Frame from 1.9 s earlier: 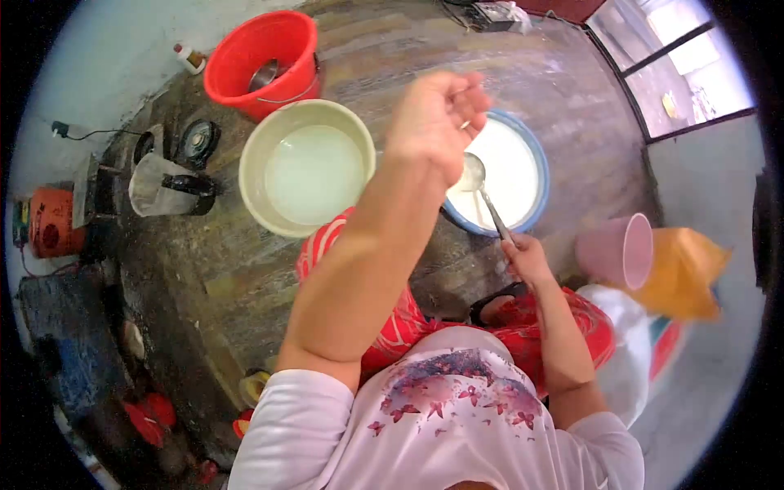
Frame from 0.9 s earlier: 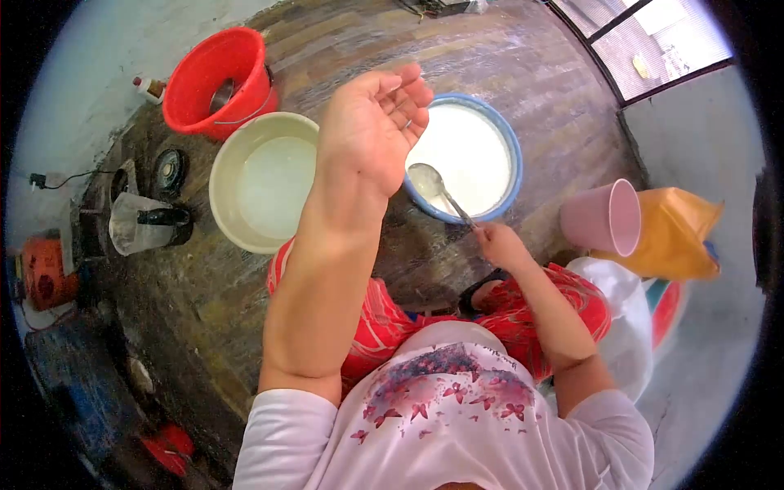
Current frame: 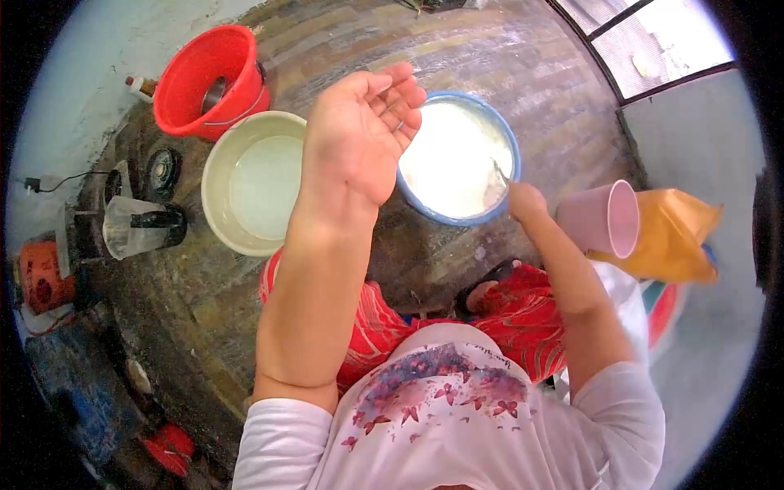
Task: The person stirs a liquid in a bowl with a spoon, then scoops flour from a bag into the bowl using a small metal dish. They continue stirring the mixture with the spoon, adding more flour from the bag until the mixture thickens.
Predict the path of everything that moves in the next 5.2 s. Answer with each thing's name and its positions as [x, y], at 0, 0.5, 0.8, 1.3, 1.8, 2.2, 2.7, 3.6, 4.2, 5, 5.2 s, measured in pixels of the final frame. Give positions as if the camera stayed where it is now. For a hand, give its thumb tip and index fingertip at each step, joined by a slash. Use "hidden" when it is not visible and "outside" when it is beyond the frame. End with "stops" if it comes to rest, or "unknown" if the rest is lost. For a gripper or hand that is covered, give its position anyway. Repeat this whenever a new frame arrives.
long metal ladle: [500, 173] [469, 211] [482, 164] [488, 203] [481, 210] [486, 227] stops
round metal dish: hidden hidden hidden hidden hidden hidden hidden [589, 328] [568, 321] hidden hidden
left hand: [379, 79]/[402, 72] [391, 82]/[408, 76] [385, 84]/[402, 77] [386, 83]/[403, 76] [428, 109]/[432, 107] [432, 167]/[426, 154] [426, 174]/[420, 164] [463, 174]/[459, 164] [484, 228]/[483, 219] [527, 264]/[526, 256] [535, 267]/[534, 259]
right hand: [512, 193]/[513, 196] [493, 238]/[487, 238] [505, 212]/[502, 201] [501, 231]/[497, 215] [485, 244]/[494, 228] [431, 307]/[432, 275] [435, 349]/[429, 316] [595, 338]/[591, 340] [590, 313]/[592, 314] [573, 319]/[576, 319] [573, 320]/[576, 321]

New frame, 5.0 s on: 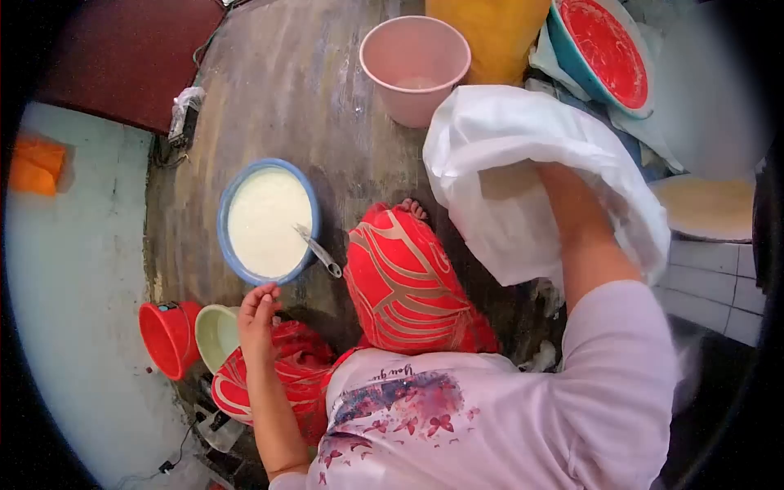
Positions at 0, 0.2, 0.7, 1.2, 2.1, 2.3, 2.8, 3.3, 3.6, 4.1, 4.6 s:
round metal dish: hidden hidden hidden hidden [497, 180] [491, 171] [523, 167] [553, 230] [534, 275] [245, 220] [235, 214]
left hand: [267, 297]/[270, 286] [268, 296]/[273, 284] [265, 303]/[270, 293] [259, 313]/[264, 302] [249, 329]/[254, 319] [240, 330]/[243, 319] [216, 332]/[221, 316] [201, 327]/[206, 314] [194, 320]/[198, 306] [165, 333]/[167, 321] [147, 352]/[147, 338]
right hand: [519, 167]/[527, 161] [521, 169]/[529, 162] [520, 170]/[528, 163] [520, 175]/[528, 169] [506, 164]/[507, 158] [504, 164]/[502, 160] [538, 181]/[528, 167] [575, 279]/[564, 262] [565, 341]/[557, 320] [298, 263]/[303, 234] [253, 215]/[248, 183]

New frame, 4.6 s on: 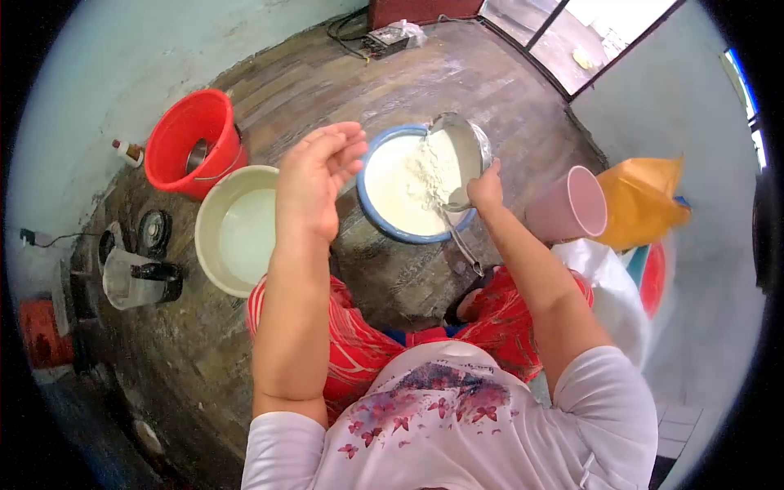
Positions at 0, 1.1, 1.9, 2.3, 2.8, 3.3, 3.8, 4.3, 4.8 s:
round metal dish: [458, 162] [451, 143] [651, 332] [617, 327] [640, 298] [639, 322] [595, 284] [571, 295] [566, 298]
white flour sack: [609, 294] [609, 294] [609, 294] [620, 336] [631, 323] [650, 345] [642, 326] [634, 324] [629, 320]
left hand: [337, 137]/[352, 128] [361, 135]/[376, 130] [543, 215]/[538, 200] [586, 328]/[566, 312] [591, 292]/[589, 282] [612, 330]/[615, 322] [604, 310]/[610, 300] [603, 308]/[608, 297] [601, 304]/[604, 294]
right hand: [481, 182]/[495, 162] [483, 167]/[491, 130] [655, 380]/[674, 362] [624, 359]/[639, 334] [646, 328]/[657, 303] [643, 345]/[655, 321] [603, 295]/[608, 284] [586, 289]/[591, 280] [576, 294]/[580, 286]

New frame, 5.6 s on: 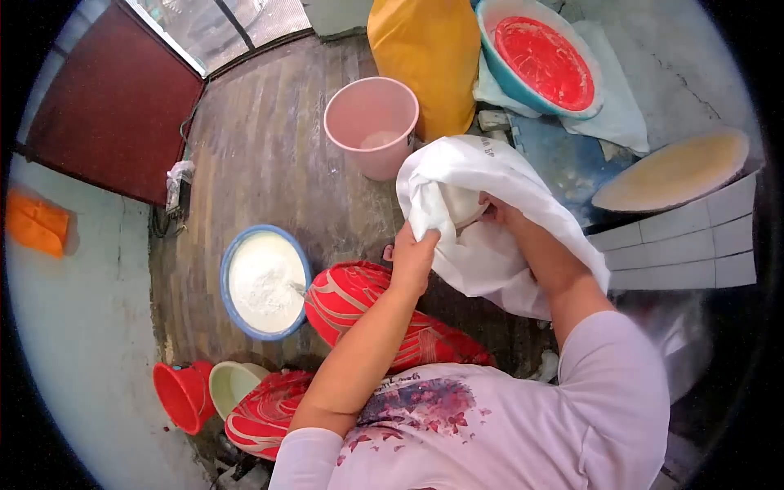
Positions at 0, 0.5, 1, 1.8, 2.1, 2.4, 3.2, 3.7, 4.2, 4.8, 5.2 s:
round metal dish: [463, 206] [498, 194] [532, 239] [230, 273] [233, 267] [212, 290] [197, 290] [247, 172] [485, 200] [493, 209] hidden
white flour sack: [500, 223] [516, 220] [403, 221] stops
left hand: [437, 233]/[433, 212] [441, 234]/[414, 199] [406, 236]/[372, 203] [177, 377]/[172, 369] [170, 383]/[166, 373] [166, 385]/[163, 376] [169, 377]/[168, 367] [176, 373]/[176, 361] [182, 363]/[187, 352] [186, 366]/[190, 357] [188, 366]/[190, 357]
right hand: [482, 201]/[476, 197] [531, 211]/[525, 201] [576, 294]/[569, 276] [256, 285]/[263, 263] [248, 268]/[244, 239] [239, 281]/[209, 266] [223, 275]/[189, 265] [328, 220]/[329, 162] [565, 239]/[548, 184] [520, 196]/[519, 158] [293, 336]/[286, 311]

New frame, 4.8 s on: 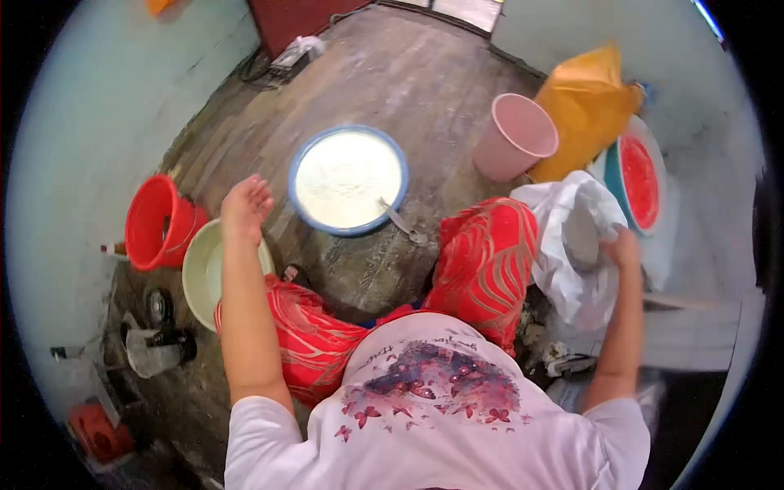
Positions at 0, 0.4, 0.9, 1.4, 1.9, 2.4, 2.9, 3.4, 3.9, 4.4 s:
long metal ladle: [394, 216] [394, 216] [379, 196] [353, 194] [344, 191] [344, 199] [341, 202] [344, 207] [348, 208] [340, 204]
left hand: [251, 179]/[257, 177] [258, 179]/[261, 175] [263, 180]/[268, 174] [364, 226]/[358, 222] [362, 260]/[362, 256] [363, 256]/[362, 249] stops
right hand: [605, 240]/[616, 218] [402, 227]/[405, 204] [391, 206]/[389, 199] [363, 202]/[365, 203] [351, 201]/[356, 194] [353, 207]/[350, 195] [349, 210]/[344, 197] [357, 216]/[351, 206] [358, 214]/[355, 206] [363, 211]/[355, 202]

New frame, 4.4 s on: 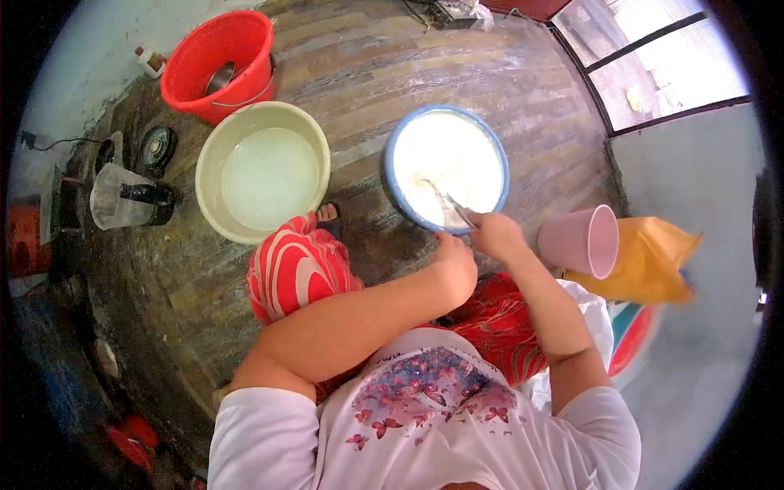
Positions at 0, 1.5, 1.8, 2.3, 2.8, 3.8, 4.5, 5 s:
long metal ladle: [452, 203] [459, 191] [447, 210] [450, 206] [453, 198] [462, 185] [453, 199] [458, 185]
right hand: [475, 233]/[469, 215] [468, 218]/[466, 205] [461, 233]/[453, 216] [466, 232]/[459, 212] [475, 231]/[474, 212] [477, 221]/[478, 199] [473, 225]/[466, 208] [476, 216]/[475, 196]

